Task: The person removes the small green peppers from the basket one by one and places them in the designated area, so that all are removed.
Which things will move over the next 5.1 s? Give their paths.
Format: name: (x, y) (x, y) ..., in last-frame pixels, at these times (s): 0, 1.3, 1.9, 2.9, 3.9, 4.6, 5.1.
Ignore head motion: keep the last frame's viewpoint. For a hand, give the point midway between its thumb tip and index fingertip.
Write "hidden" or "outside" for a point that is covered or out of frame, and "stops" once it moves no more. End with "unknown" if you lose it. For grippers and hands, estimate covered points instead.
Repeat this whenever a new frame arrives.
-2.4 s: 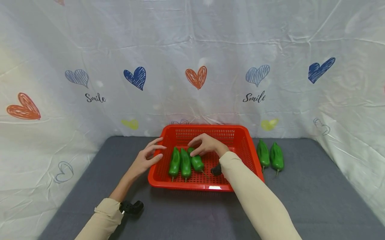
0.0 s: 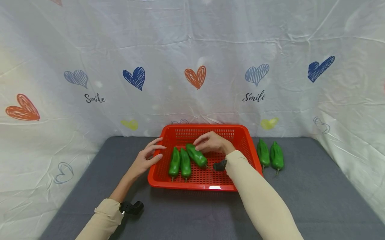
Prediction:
small green pepper: (197, 156) (193, 141) (196, 133) (219, 129) (245, 127) (264, 129) (276, 137)
right hand: (193, 148) (193, 133) (197, 125) (219, 120) (246, 120) (266, 122) (279, 131)

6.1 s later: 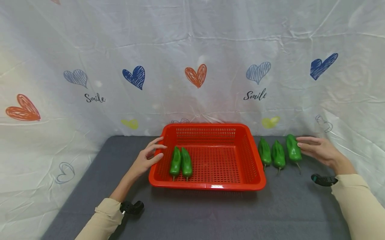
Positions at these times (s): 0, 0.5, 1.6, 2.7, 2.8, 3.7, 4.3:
right hand: (297, 143) (295, 147) (295, 137) (267, 125) (264, 124) (237, 117) (219, 117)

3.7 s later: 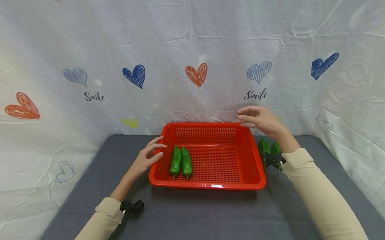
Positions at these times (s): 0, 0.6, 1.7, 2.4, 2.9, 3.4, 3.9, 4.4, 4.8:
small green pepper: (186, 163) (186, 163) (186, 163) (186, 163) (186, 163) (187, 163) (189, 163) (192, 157) (198, 151)
right hand: (237, 116) (220, 116) (195, 128) (186, 138) (186, 149) (183, 153) (184, 153) (188, 147) (195, 141)

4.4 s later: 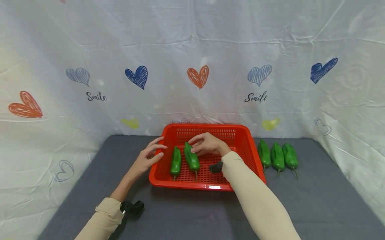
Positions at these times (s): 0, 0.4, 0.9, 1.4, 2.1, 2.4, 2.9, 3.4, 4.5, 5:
small green pepper: (192, 158) (198, 152) (202, 147) (202, 141) (208, 135) (214, 135) (231, 135) (246, 136) (281, 147) (294, 151)
right hand: (189, 148) (196, 142) (200, 138) (202, 132) (209, 126) (215, 125) (232, 125) (247, 126) (284, 136) (298, 141)

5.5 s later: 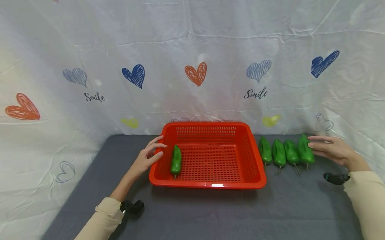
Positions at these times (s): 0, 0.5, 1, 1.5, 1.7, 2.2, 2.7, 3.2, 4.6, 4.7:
right hand: (309, 143) (310, 147) (309, 148) (308, 145) (308, 141) (303, 132) (283, 130) (264, 126) (209, 123) (205, 124)

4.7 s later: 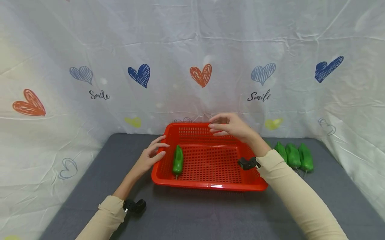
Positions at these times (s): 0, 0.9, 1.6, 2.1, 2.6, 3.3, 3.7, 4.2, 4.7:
small green pepper: (178, 161) (178, 161) (178, 161) (179, 161) (179, 161) (182, 156) (186, 152) (193, 146) (202, 140)
right hand: (209, 125) (188, 132) (182, 144) (177, 149) (176, 150) (180, 144) (184, 141) (191, 134) (200, 128)

